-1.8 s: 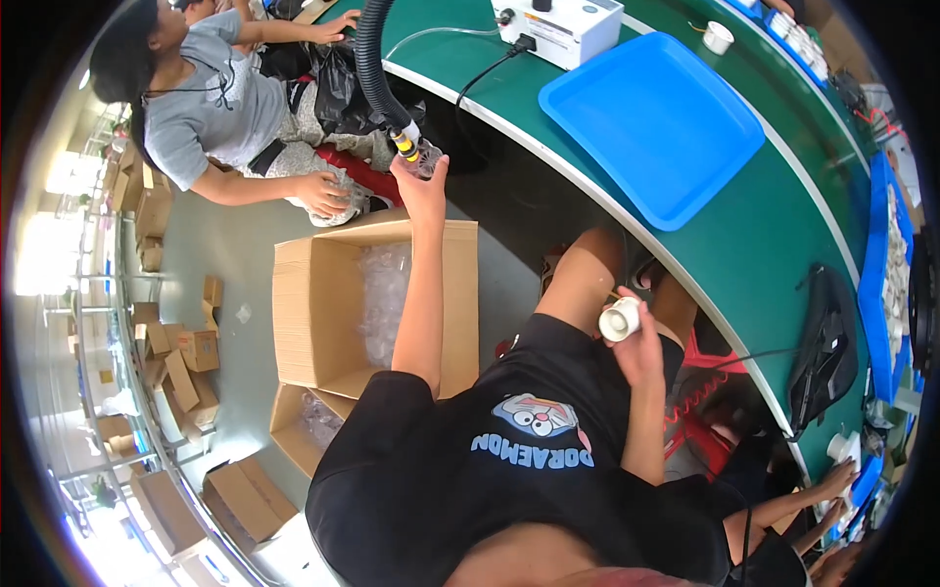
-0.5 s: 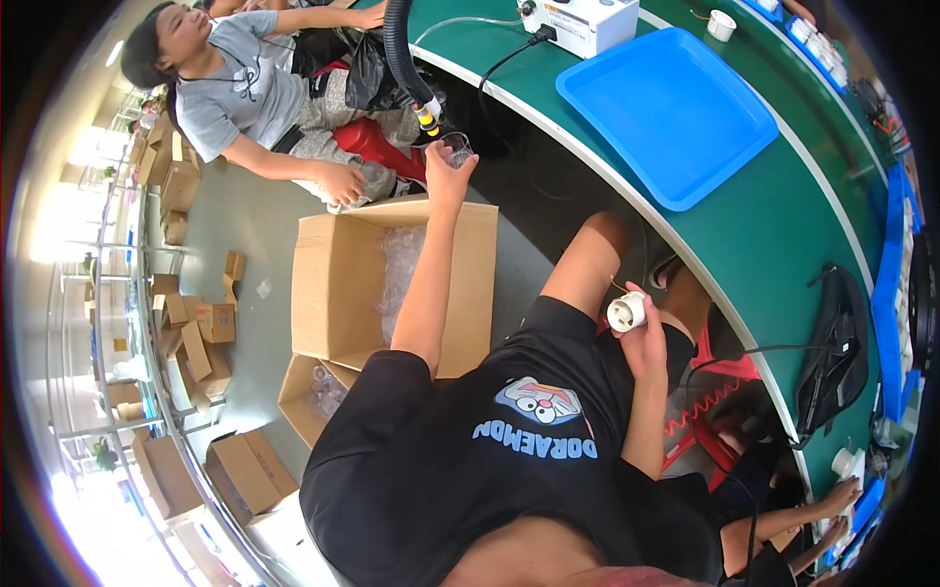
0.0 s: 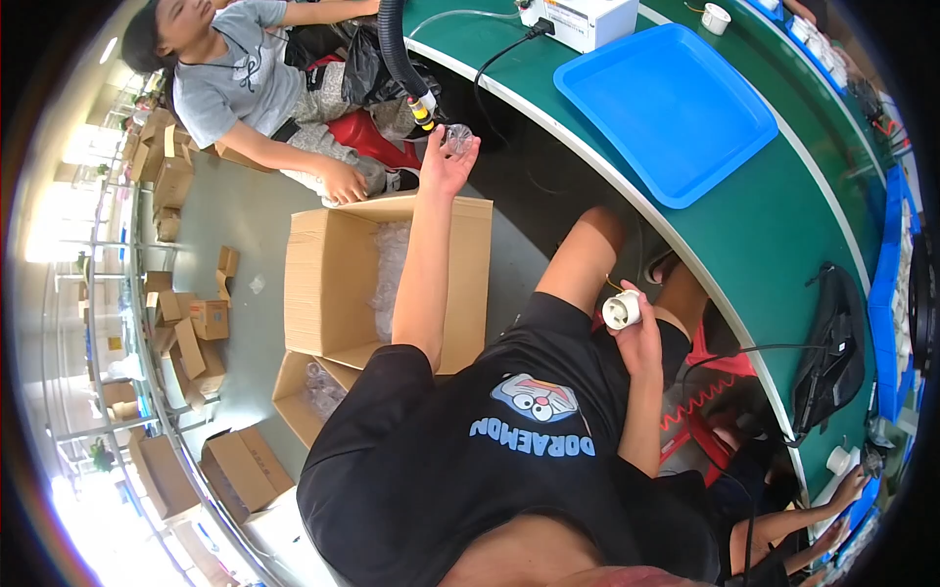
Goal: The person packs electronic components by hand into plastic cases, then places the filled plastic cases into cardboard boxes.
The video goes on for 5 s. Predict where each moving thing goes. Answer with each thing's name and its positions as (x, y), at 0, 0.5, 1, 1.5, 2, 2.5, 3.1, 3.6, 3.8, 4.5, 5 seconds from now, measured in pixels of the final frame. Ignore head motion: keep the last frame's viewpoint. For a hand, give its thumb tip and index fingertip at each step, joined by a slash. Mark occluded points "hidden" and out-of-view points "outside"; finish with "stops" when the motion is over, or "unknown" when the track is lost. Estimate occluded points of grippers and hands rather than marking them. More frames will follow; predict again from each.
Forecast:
clear plastic cup-shaped case: (457, 139) (494, 143) (567, 271) (588, 290) (616, 325) (614, 335) (635, 338) (638, 304) (646, 306) hidden hidden
white cylindrical electronic component with wires: (621, 310) (614, 310) (638, 278) (634, 287) (640, 311) (629, 320) (653, 323) (662, 297) (672, 301) (686, 306) (732, 328)
left hand: (442, 127)/(458, 133) (510, 158)/(485, 136) (565, 253)/(581, 239) (588, 260)/(606, 272) (619, 287)/(638, 304) (616, 301)/(633, 316) (640, 299)/(661, 312) (670, 317)/(659, 265) (673, 333)/(679, 263) (684, 312)/(681, 271) (724, 357)/(720, 288)
right hand: (647, 294)/(625, 282) (638, 299)/(621, 286) (641, 307)/(643, 271) (647, 317)/(651, 282) (664, 323)/(664, 286) (662, 325)/(643, 297) (629, 336)/(667, 301) (654, 331)/(685, 290) (700, 320)/(690, 298) (680, 333)/(697, 283) (741, 326)/(716, 279)

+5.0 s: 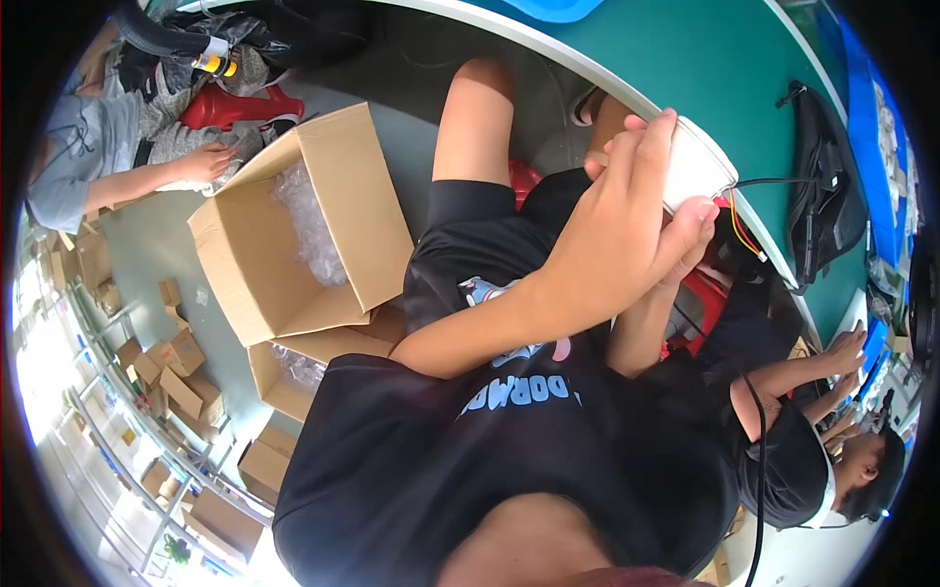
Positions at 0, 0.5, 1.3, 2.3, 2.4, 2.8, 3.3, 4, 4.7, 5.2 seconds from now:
clear plastic cup-shaped case: hidden hidden hidden hidden hidden (767, 25) (771, 24) (766, 20) (757, 6) (753, 11)
white cylindrical electronic component with wires: (696, 167) (795, 23) (778, 2) (777, 5) (777, 4) (779, 13) (787, 13) (783, 11) outside (769, 7)
left hand: (696, 210)/(663, 116) (809, 56)/outside (785, 13)/outside (781, 27)/outside (777, 28)/outside (776, 39)/outside (782, 48)/outside (779, 43)/outside (775, 10)/outside (781, 27)/outside
right hand: (707, 163)/(654, 106) (816, 42)/outside (793, 15)/outside (803, 23)/(781, 3) (803, 22)/(781, 1) (805, 29)/(790, 13) (813, 28)/(799, 10) (808, 33)/(792, 6) (823, 53)/(806, 26) (802, 24)/(788, 6)

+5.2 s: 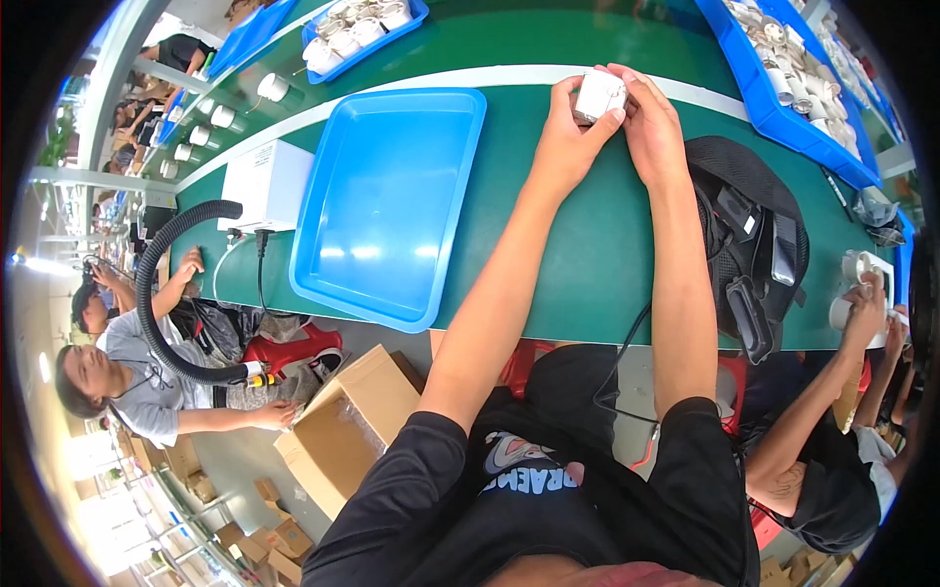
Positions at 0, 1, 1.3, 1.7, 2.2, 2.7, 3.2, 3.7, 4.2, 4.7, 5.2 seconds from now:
clear plastic cup-shaped case: (590, 117) (602, 126) (600, 125) (578, 115) (567, 113) (585, 108) (590, 105) (586, 107) (624, 115) (620, 98) (567, 39)
white cylindrical electronic component with wires: (599, 95) (602, 96) (600, 96) (584, 91) (578, 93) (582, 83) (588, 83) (596, 88) (622, 93) (620, 86) (572, 27)
left hand: (618, 112)/(591, 82) (603, 97)/(595, 70) (597, 95)/(596, 71) (566, 83)/(577, 70) (540, 80)/(585, 79) (552, 79)/(576, 72) (598, 95)/(567, 68) (613, 116)/(579, 73) (563, 84)/(568, 91) (559, 81)/(564, 84) (610, 105)/(602, 102)
right hand: (634, 77)/(615, 67) (634, 75)/(618, 72) (629, 76)/(614, 73) (583, 119)/(588, 70) (570, 124)/(591, 70) (620, 83)/(601, 79) (669, 82)/(626, 66) (652, 77)/(614, 74) (646, 76)/(616, 76) (639, 71)/(617, 71) (562, 32)/(589, 18)

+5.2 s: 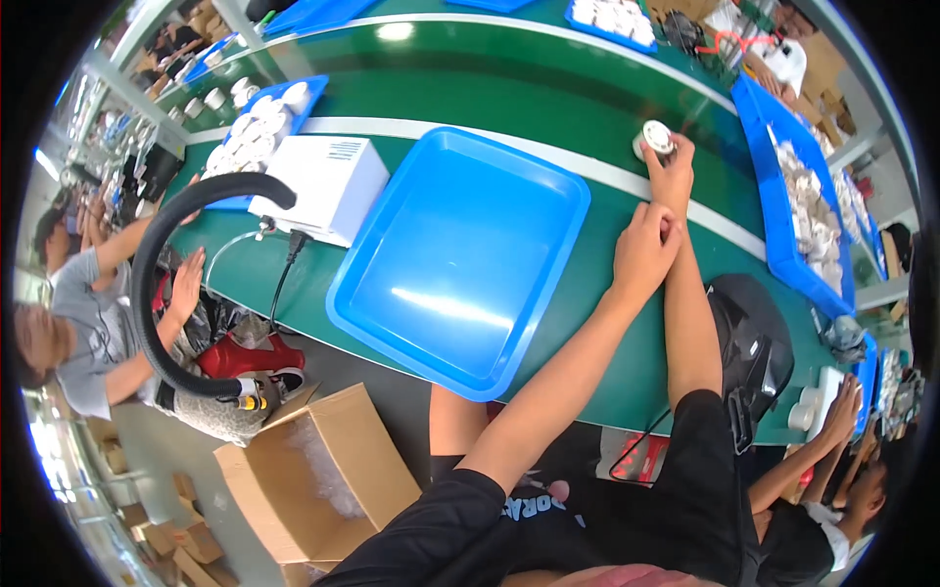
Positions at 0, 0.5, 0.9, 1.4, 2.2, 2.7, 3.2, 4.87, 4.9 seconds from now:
clear plastic cup-shaped case: (646, 148) (644, 144) (626, 137) hidden hidden hidden hidden hidden hidden
white cylindrical electronic component with wires: (655, 139) (711, 142) (742, 165) (749, 163) hidden hidden hidden (691, 211) (691, 211)
left hand: (675, 225)/(669, 220) (666, 230)/(660, 220) (649, 229)/(640, 212) (663, 209)/(663, 208) (664, 210)/(678, 217) (667, 222)/(678, 218) (667, 220)/(679, 222) (632, 287)/(657, 288) (629, 299)/(655, 299)
right hand: (647, 142)/(670, 136) (641, 140)/(672, 127) (622, 138)/(658, 126) (670, 120)/(668, 116) (643, 111)/(634, 103) (638, 108)/(631, 103) (642, 111)/(636, 103) (614, 174)/(644, 168) (612, 182)/(641, 175)

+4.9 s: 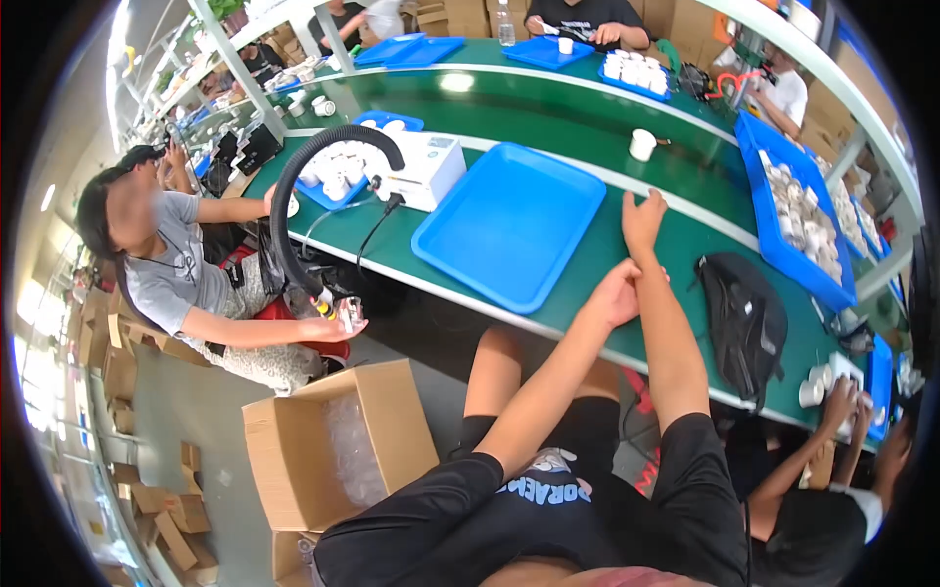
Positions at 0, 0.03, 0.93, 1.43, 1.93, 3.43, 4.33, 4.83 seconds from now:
empty blue plastic tray: (508, 225) (508, 225) (557, 240) (627, 255) (619, 256) (642, 235) (658, 155) (663, 139)
left hand: (640, 256)/(661, 260) (637, 265)/(659, 267) (461, 374)/(467, 369) (503, 404)/(502, 398) (568, 529)/(571, 527) (524, 356)/(492, 331) (518, 337)/(492, 333) (513, 343)/(489, 333)
right hand: (629, 183)/(653, 180) (627, 189)/(650, 186) (614, 254)/(637, 229) (667, 326)/(689, 311) (674, 329)/(686, 321) (693, 305)/(690, 312) (711, 199)/(717, 195) (677, 189)/(700, 173)

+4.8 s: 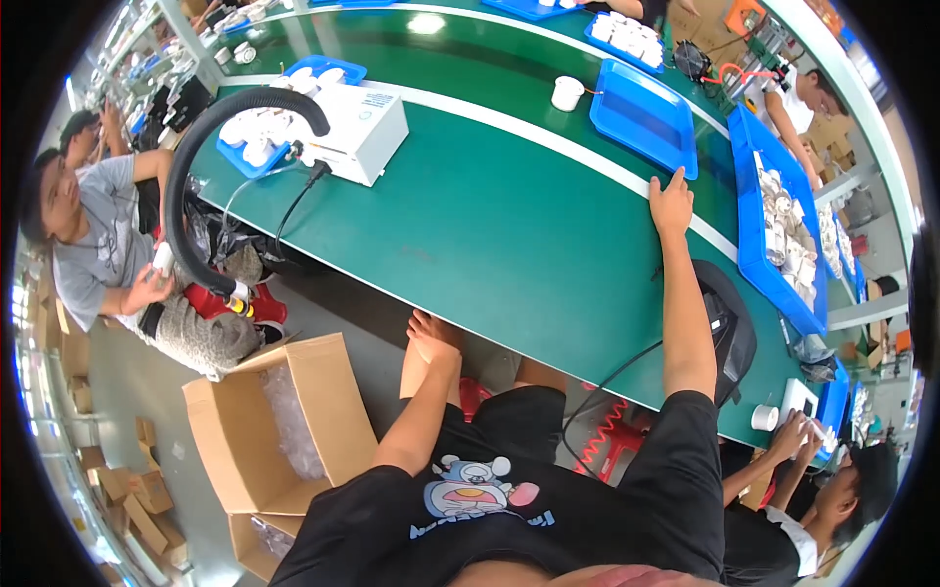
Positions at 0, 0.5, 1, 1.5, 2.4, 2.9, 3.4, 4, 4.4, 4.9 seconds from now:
left hand: (452, 323)/(427, 310) (452, 322)/(419, 309) (406, 417)/(396, 406) (326, 378)/(308, 377) (337, 410)/(330, 416) stops
right hand: (653, 177)/(681, 165) (647, 176)/(657, 168) (650, 178)/(655, 168) (629, 207)/(648, 190) (544, 195)/(553, 178) (252, 192)/(248, 142) (266, 141)/(287, 98) (255, 150)/(272, 110) (254, 149)/(272, 111) (250, 134)/(268, 95)

